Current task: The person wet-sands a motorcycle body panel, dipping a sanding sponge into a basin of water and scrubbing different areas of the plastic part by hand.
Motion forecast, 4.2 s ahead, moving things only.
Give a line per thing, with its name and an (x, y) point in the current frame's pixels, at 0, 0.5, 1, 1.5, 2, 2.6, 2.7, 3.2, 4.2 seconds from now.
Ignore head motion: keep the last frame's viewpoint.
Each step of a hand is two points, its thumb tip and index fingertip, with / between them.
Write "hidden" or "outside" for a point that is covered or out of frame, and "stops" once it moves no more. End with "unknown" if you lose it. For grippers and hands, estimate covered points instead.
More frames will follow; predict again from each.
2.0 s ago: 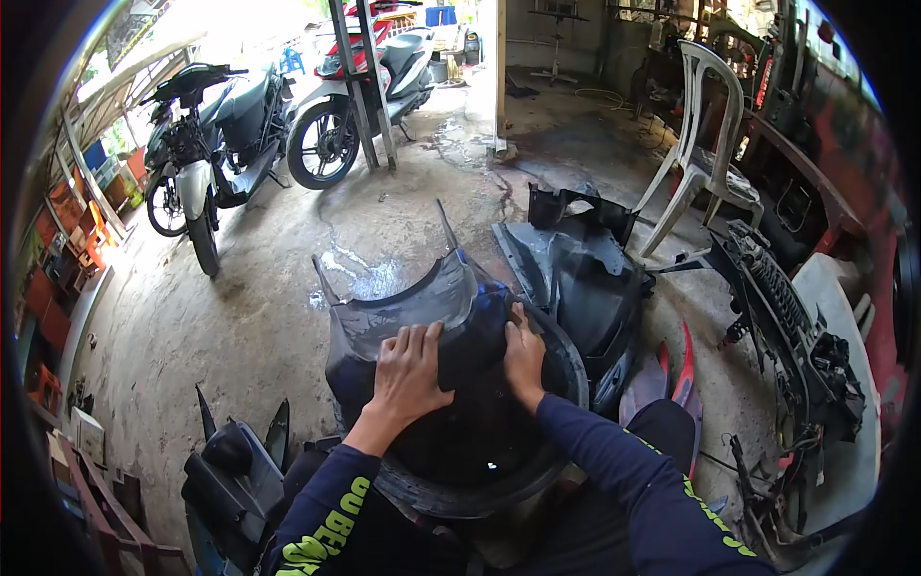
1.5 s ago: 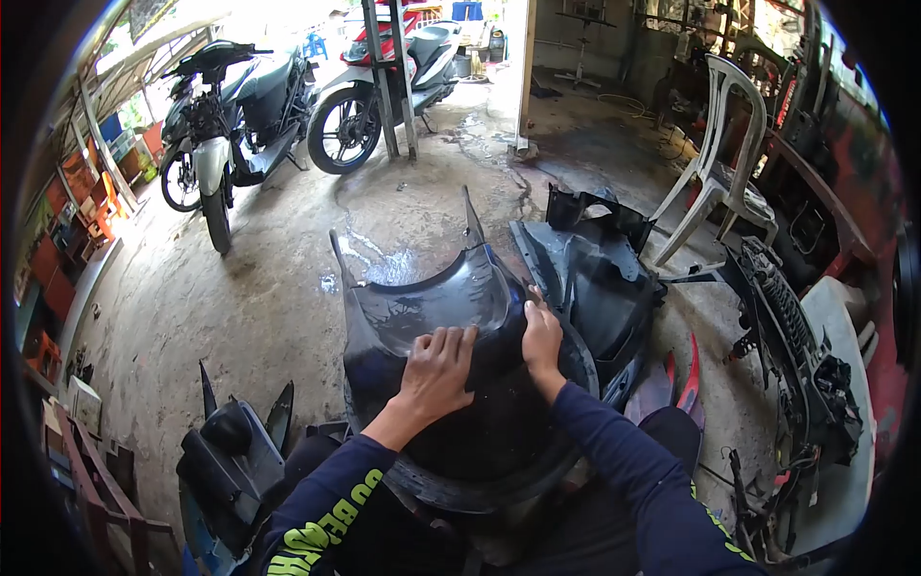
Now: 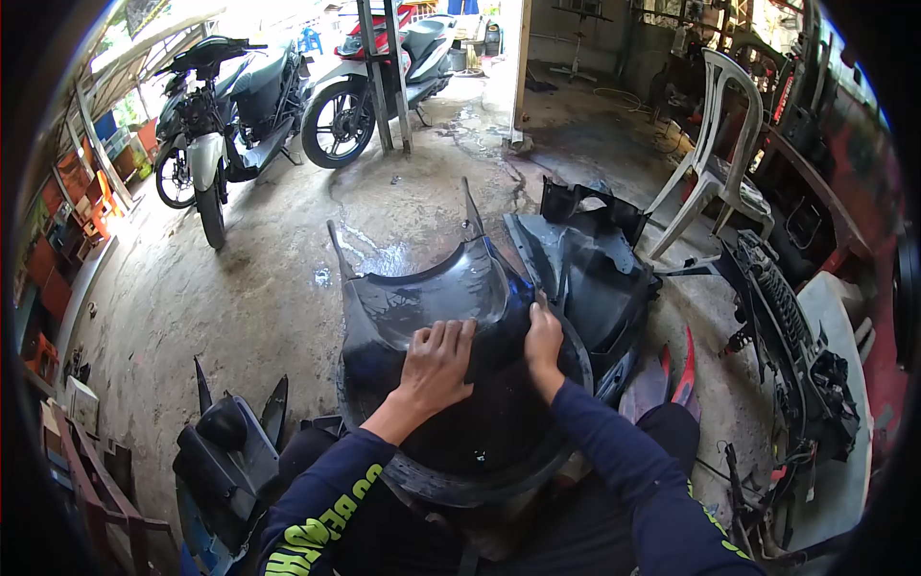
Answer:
yellow sanding sponge: (537, 300) (551, 314) (535, 361) (513, 391) (531, 362) (532, 301) (537, 306) hidden hidden
left hand: (466, 378)/(469, 317) (465, 385)/(467, 328) (457, 377)/(466, 330) (459, 358)/(480, 323) stops
right hand: (527, 313)/(530, 298) (549, 309)/(541, 316) (526, 348)/(528, 348) (502, 399)/(504, 393) (540, 341)/(534, 337) (527, 308)/(523, 302) (527, 313)/(520, 312) (536, 342)/(530, 342) (511, 387)/(506, 388)

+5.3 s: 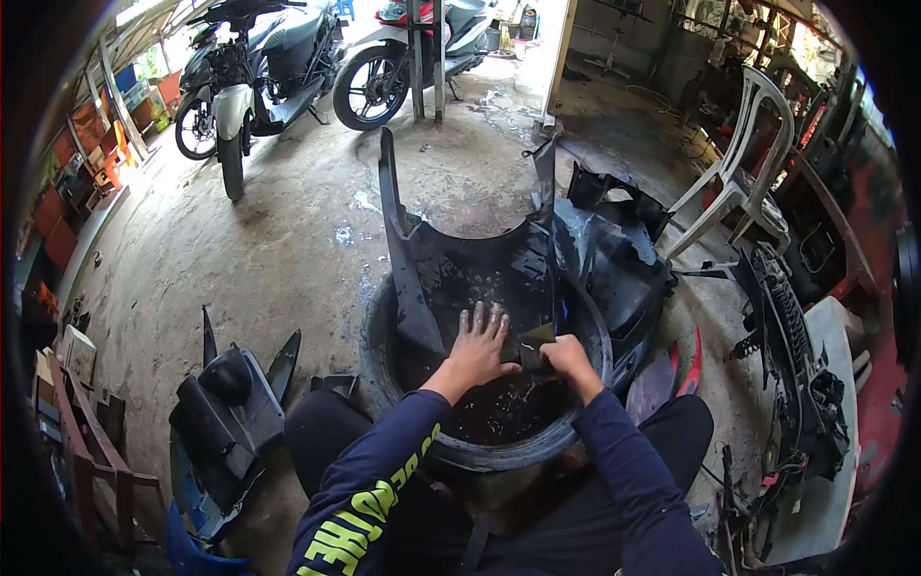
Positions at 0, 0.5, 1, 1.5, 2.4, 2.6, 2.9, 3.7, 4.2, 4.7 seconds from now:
black motorcycle body panel: (475, 281) (478, 290) (481, 292) (480, 296) (501, 295) stops
yellow sanding sponge: (535, 344) (514, 384) (511, 350) (535, 318) (567, 314) (558, 335) (569, 310) (551, 348) (546, 353) (541, 357)
left hand: (517, 367)/(503, 313) (499, 375)/(492, 313) (491, 367)/(489, 319) (455, 324)/(396, 289) (454, 311)/(411, 261) (454, 310)/(412, 260) unknown
right hand: (543, 343)/(546, 346) (520, 394)/(520, 390) (526, 353)/(517, 349) (528, 334)/(523, 310) (553, 359)/(546, 344) (550, 360)/(541, 343) (545, 355)/(541, 343) (538, 371)/(534, 360) stops

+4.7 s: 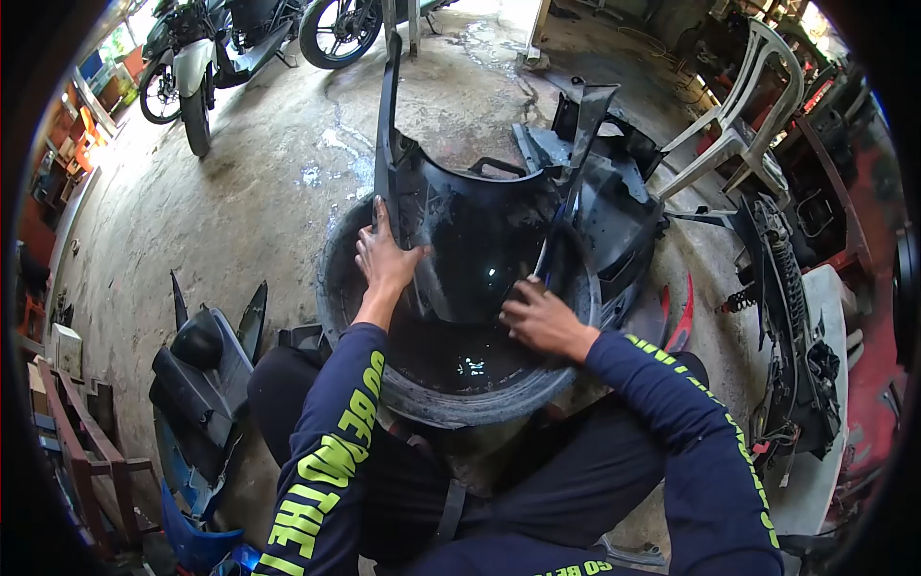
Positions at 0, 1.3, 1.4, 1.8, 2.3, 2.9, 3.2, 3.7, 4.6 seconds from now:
yellow sanding sponge: (521, 298) (544, 257) (515, 291) (555, 227) (550, 204) (478, 314) (486, 339) (484, 273) (548, 205)
left hand: (424, 247)/(374, 193) (424, 246)/(369, 196) (424, 246)/(369, 196) (424, 248)/(373, 197) (425, 247)/(375, 194) (414, 223)/(362, 191) stops
right hand: (517, 315)/(510, 305) (518, 302)/(513, 292) (508, 316)/(502, 306) (527, 268)/(524, 255) (523, 238)/(525, 212) (466, 341)/(470, 334) (484, 358)/(489, 354) (505, 281)/(491, 274) (534, 230)/(534, 202)

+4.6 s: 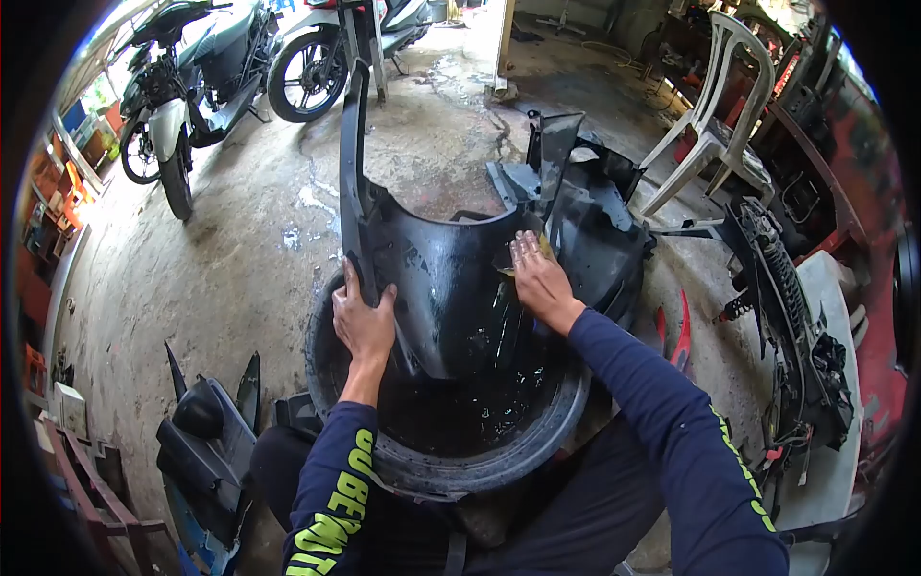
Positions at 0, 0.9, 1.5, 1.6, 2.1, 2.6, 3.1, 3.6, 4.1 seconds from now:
yellow sanding sponge: (527, 253) (500, 287) (523, 245) (502, 269) (488, 306) (498, 320) (495, 328) (503, 275) (501, 252)
left hand: (391, 289)/(343, 257) (391, 295)/(347, 266) (392, 293)/(346, 262) (392, 294)/(346, 264) (391, 289)/(347, 260) (392, 288)/(348, 258) (392, 289)/(347, 258) (393, 292)/(349, 263) (394, 301)/(348, 277)
right hand: (515, 281)/(512, 252) (504, 292)/(504, 263) (506, 272)/(504, 243) (496, 289)/(490, 260) (497, 302)/(482, 282) (503, 345)/(486, 324) (493, 358)/(475, 336) (488, 307)/(472, 282) (477, 271)/(473, 245)

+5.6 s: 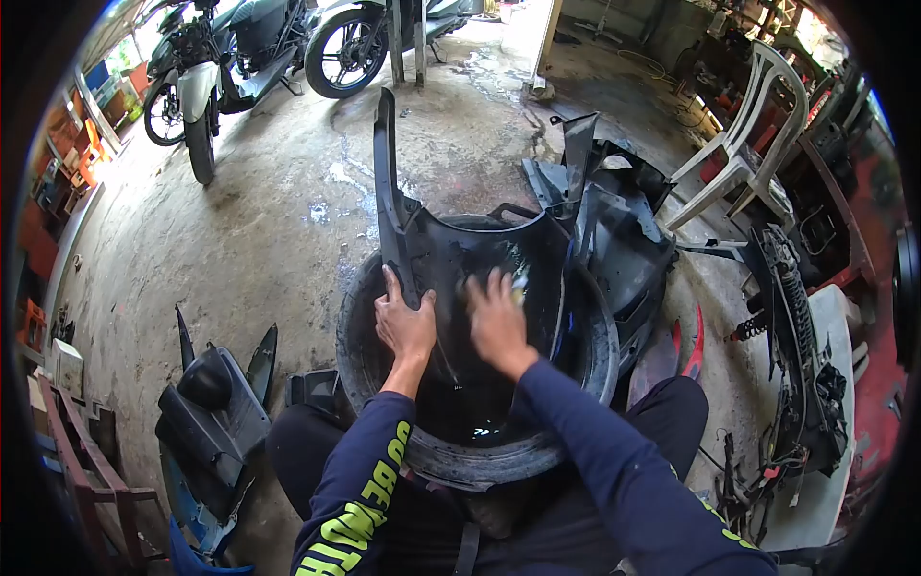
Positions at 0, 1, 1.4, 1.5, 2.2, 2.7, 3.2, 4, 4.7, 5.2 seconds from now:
yellow sanding sponge: (492, 292) (488, 290) (506, 267) (498, 272) (500, 318) (486, 348) (496, 357) (527, 330) (513, 329) (545, 293)
left hand: (430, 291)/(383, 264) (425, 285)/(383, 261) (424, 283)/(383, 261) (423, 282)/(383, 259) (423, 278)/(384, 257) stops
right hand: (472, 299)/(476, 268) (464, 304)/(470, 275) (472, 274)/(485, 249) (467, 285)/(480, 259) (494, 326)/(490, 296) (491, 361)/(483, 331) (502, 385)/(491, 356) (516, 357)/(501, 332) (503, 364)/(494, 336) (525, 316)/(520, 290)

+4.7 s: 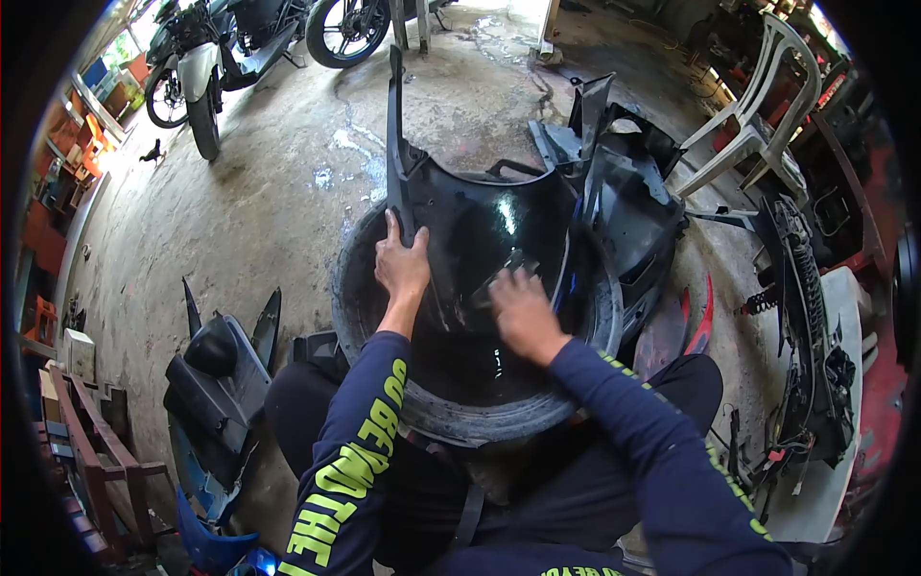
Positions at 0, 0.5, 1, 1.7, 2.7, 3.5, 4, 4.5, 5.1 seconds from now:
yellow sanding sponge: (512, 285) (545, 248) (554, 211) (476, 251) (531, 241) (489, 271) (537, 234) (548, 251) (516, 304)
right hand: (501, 320)/(492, 292) (525, 272)/(520, 245) (536, 229)/(532, 203) (476, 259)/(469, 230) (516, 267)/(502, 239) (475, 269)/(481, 241) (505, 253)/(514, 223) (531, 261)/(530, 230) (516, 315)/(509, 286)

